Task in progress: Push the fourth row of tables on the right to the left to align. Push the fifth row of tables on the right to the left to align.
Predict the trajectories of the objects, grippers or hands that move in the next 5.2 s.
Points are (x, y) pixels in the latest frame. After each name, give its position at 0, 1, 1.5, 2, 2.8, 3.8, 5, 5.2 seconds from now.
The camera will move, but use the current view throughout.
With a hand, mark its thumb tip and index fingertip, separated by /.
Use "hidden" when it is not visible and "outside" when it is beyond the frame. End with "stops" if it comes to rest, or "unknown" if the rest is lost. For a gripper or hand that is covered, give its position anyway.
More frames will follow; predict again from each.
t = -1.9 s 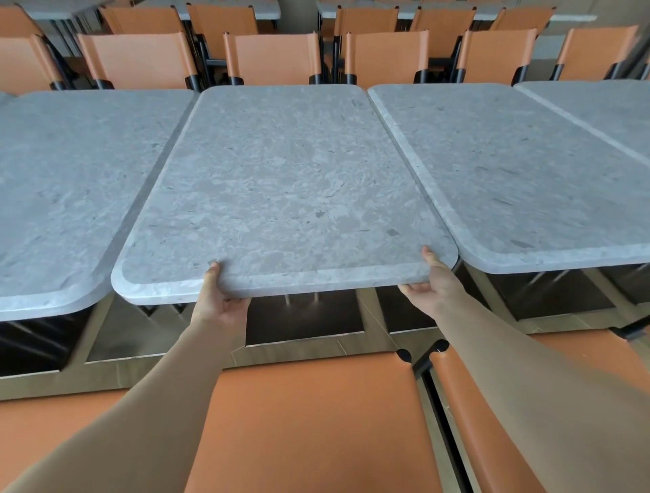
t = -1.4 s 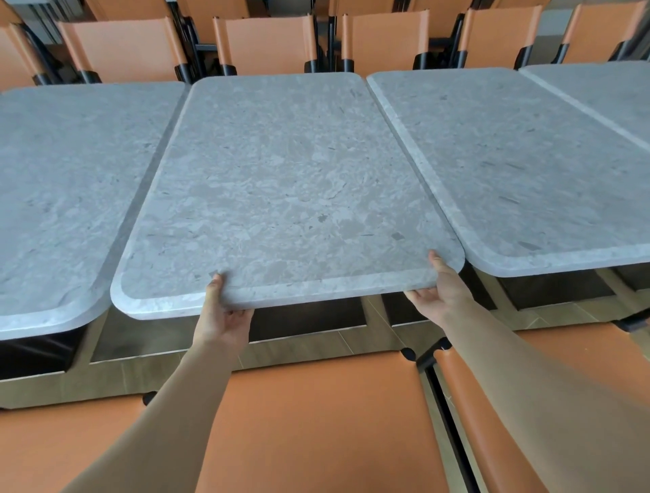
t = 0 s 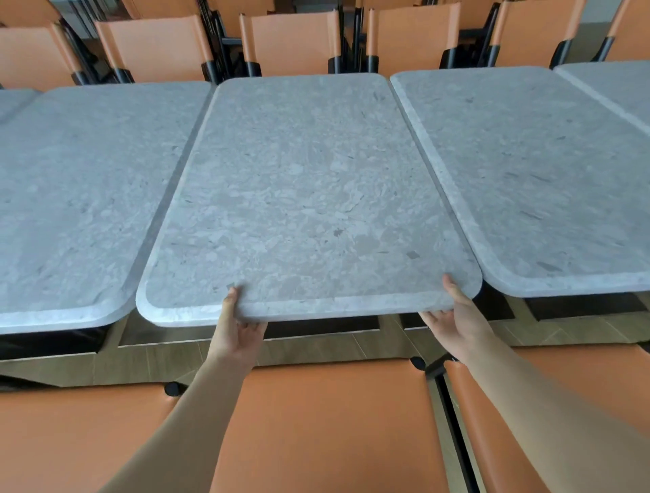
left hand: (240, 286)/(247, 285) (260, 164)/(280, 143) unknown
right hand: (441, 276)/(433, 273) (436, 131)/(412, 121) unknown

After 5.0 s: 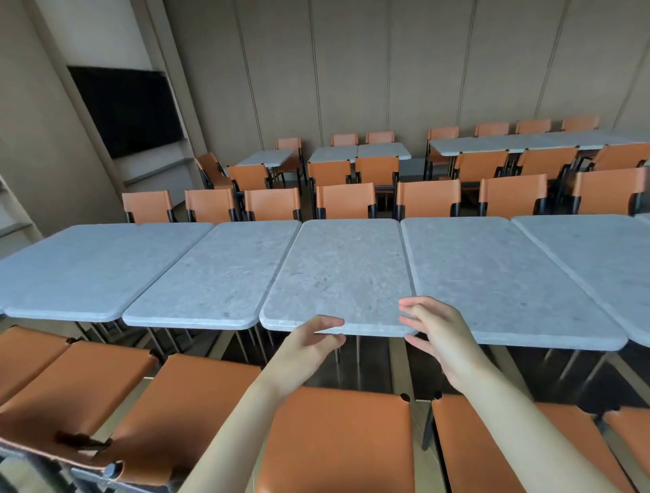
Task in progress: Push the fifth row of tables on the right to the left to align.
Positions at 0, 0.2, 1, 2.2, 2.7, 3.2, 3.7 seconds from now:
gray marble-top table: (345, 270) (345, 270) (345, 270) (341, 277) stops
left hand: (341, 334)/(347, 322) (339, 333)/(343, 322) (333, 321)/(336, 301) (337, 327)/(341, 302) (334, 333)/(328, 332) (319, 311)/(321, 316) (323, 314)/(322, 317)
right hand: (410, 307)/(398, 306) (392, 313)/(381, 311) (359, 315)/(364, 305) (359, 341)/(362, 311) (390, 320)/(390, 332) (386, 315)/(383, 321) (381, 319)/(382, 322)

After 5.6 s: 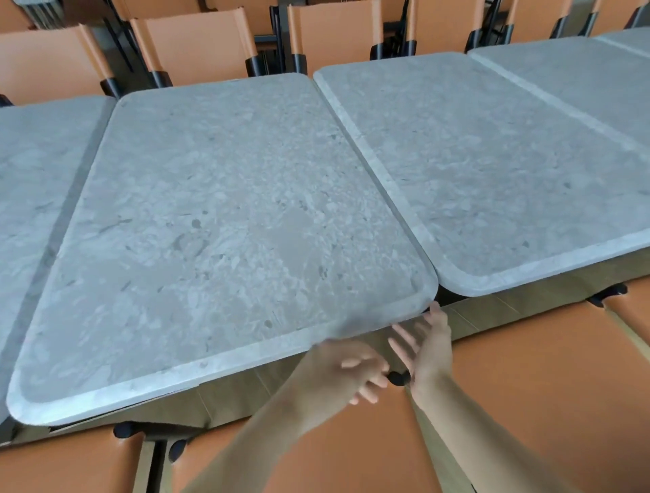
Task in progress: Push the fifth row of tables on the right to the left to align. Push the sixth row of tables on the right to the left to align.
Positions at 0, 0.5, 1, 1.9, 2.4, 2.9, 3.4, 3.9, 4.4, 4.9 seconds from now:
gray marble-top table: (218, 229) (241, 214) (213, 223) (247, 194) stops
left hand: (377, 358)/(388, 373) (359, 271)/(361, 241) (351, 267)/(353, 243) (214, 336)/(236, 324) unknown

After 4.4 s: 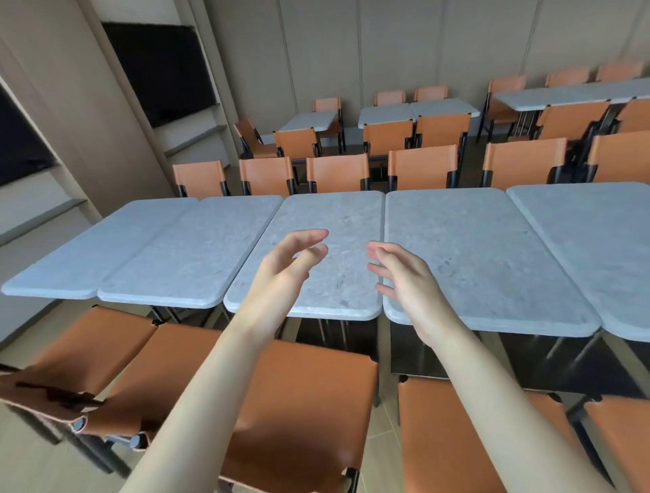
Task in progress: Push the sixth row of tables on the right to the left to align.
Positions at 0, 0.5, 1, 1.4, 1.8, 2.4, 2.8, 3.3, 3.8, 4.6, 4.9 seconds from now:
gray marble-top table: (327, 249) (327, 249) (327, 249) (327, 249) (327, 249) (307, 259) stops
left hand: (324, 247)/(334, 233) (329, 212)/(338, 207) (279, 253)/(288, 250) (251, 296)/(258, 298) (274, 310)/(277, 315) (276, 297)/(281, 297) (277, 297)/(280, 296) (276, 299)/(278, 297) (277, 300)/(279, 299) (277, 302)/(278, 300) (274, 304)/(275, 305)
right hand: (380, 247)/(366, 241) (368, 222)/(360, 216) (321, 267)/(315, 262) (284, 314)/(282, 308) (301, 320)/(309, 319) (333, 296)/(330, 302) (324, 301)/(327, 303) (323, 304)/(326, 304) stops

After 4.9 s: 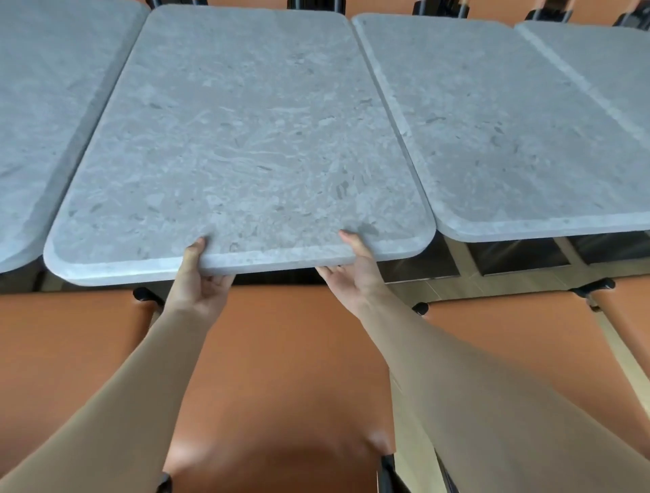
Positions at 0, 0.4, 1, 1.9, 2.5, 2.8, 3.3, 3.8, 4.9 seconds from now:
gray marble-top table: (249, 132) (250, 125) (252, 145) (259, 170) (259, 164) (256, 155) (259, 134) (247, 126) (252, 133)
left hand: (211, 237)/(212, 238) (218, 252)/(246, 267) (251, 277)/(248, 207) (250, 283)/(250, 207) (247, 274)/(248, 199) (248, 261)/(250, 190) (239, 218)/(244, 182) (239, 226)/(243, 191) (183, 221)/(186, 226)
right hand: (331, 234)/(330, 231) (341, 242)/(325, 261) (406, 217)/(412, 201) (387, 234)/(384, 209) (386, 230)/(381, 207) (385, 217)/(379, 196) (475, 234)/(501, 241) (453, 218)/(482, 241) (376, 208)/(368, 210)

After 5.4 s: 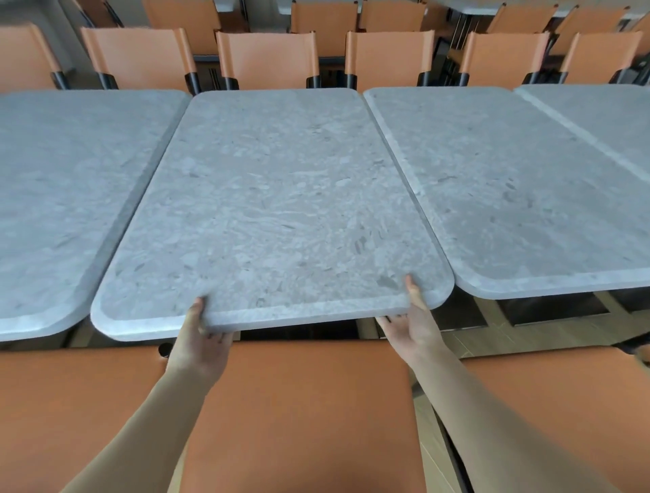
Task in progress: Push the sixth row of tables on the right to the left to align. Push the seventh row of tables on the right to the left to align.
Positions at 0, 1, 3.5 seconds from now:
gray marble-top table: (274, 198) (292, 190) (292, 190)
gray marble-top table: (66, 193) (66, 193) (108, 226)

